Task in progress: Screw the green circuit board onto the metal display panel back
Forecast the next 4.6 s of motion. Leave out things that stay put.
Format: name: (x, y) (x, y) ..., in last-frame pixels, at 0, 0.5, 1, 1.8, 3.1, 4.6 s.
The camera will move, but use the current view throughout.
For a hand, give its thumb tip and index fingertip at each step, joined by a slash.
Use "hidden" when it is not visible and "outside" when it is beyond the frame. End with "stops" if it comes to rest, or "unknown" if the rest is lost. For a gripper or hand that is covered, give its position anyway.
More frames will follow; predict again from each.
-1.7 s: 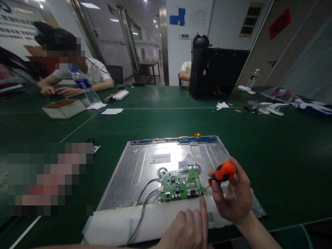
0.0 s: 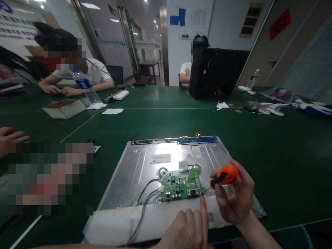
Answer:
orange and black screwdriver: (219, 179) (220, 179) (218, 176) (220, 175) (217, 170) (220, 173)
left hand: (221, 241)/(204, 198) (222, 241)/(204, 200) (222, 242)/(203, 200) (200, 196)/(201, 188) (200, 192)/(201, 186) (199, 193)/(201, 186)
right hand: (216, 187)/(233, 166) (211, 183)/(230, 161) (214, 184)/(228, 163) (220, 185)/(234, 161) (214, 175)/(212, 160) (220, 182)/(212, 154)

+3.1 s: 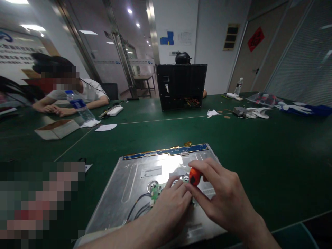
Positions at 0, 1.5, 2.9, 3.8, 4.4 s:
left hand: (190, 204)/(191, 197) (189, 204)/(191, 197) (189, 202)/(194, 197) (191, 205)/(195, 195) (193, 215)/(195, 193)
right hand: (192, 185)/(188, 170) (198, 190)/(189, 165) (197, 193)/(187, 165) (196, 193)/(185, 165) (203, 189)/(193, 164)

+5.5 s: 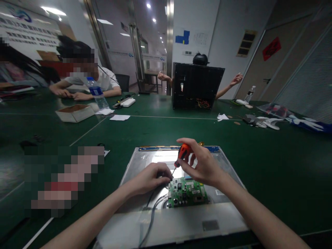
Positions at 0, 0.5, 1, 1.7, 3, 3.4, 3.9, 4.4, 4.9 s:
orange and black screwdriver: (180, 158) (178, 159) (177, 158) (177, 158) (186, 153) (234, 161) (235, 189) (231, 190) (229, 187)
left hand: (170, 181)/(171, 182) (170, 180)/(171, 181) (169, 181)/(172, 181) (169, 180)/(171, 181) (168, 181)/(171, 180) (165, 170)/(164, 170) (134, 200)/(136, 179) stops
right hand: (181, 162)/(177, 144) (178, 164)/(173, 147) (174, 162)/(175, 150) (175, 163)/(174, 148) (184, 157)/(186, 141) (225, 159)/(226, 158) (229, 184)/(223, 179) (227, 185)/(223, 184) (227, 184)/(223, 181)

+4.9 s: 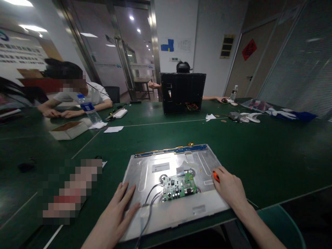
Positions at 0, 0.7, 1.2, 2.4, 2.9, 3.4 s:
orange and black screwdriver: (217, 178) (218, 169) (227, 164) (251, 167) (250, 166) (243, 154)
metal display panel with green circuit board: (174, 184) (195, 176) (208, 169) (223, 161) (221, 161) (225, 159)
left hand: (135, 204)/(135, 186) (171, 203)/(163, 180) (190, 192)/(179, 172) unknown
right hand: (215, 176)/(212, 174) (209, 165)/(214, 170) (223, 162)/(221, 161) (241, 168)/(241, 168) (243, 167)/(242, 169) (236, 155)/(236, 155)

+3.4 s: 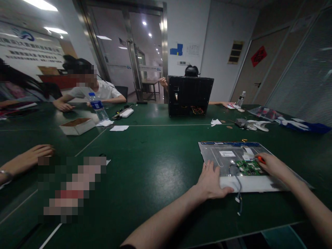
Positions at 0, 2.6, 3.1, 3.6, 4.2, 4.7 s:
orange and black screwdriver: (262, 160) hidden hidden (259, 178) (173, 236) outside
metal display panel with green circuit board: (243, 165) hidden hidden (277, 163) (225, 186) (194, 195)
left hand: (235, 192)/(219, 167) (253, 210)/(240, 197) (237, 225)/(230, 209) (235, 223)/(228, 207) (199, 172)/(196, 164) (170, 183)/(167, 168)

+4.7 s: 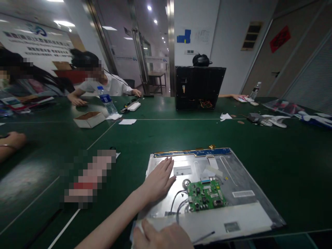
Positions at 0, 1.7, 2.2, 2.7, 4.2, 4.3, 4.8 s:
orange and black screwdriver: (189, 244) (207, 177) (207, 177) (207, 173) (210, 177) (210, 175) (213, 173)
metal display panel with green circuit board: (200, 190) (180, 186) stops

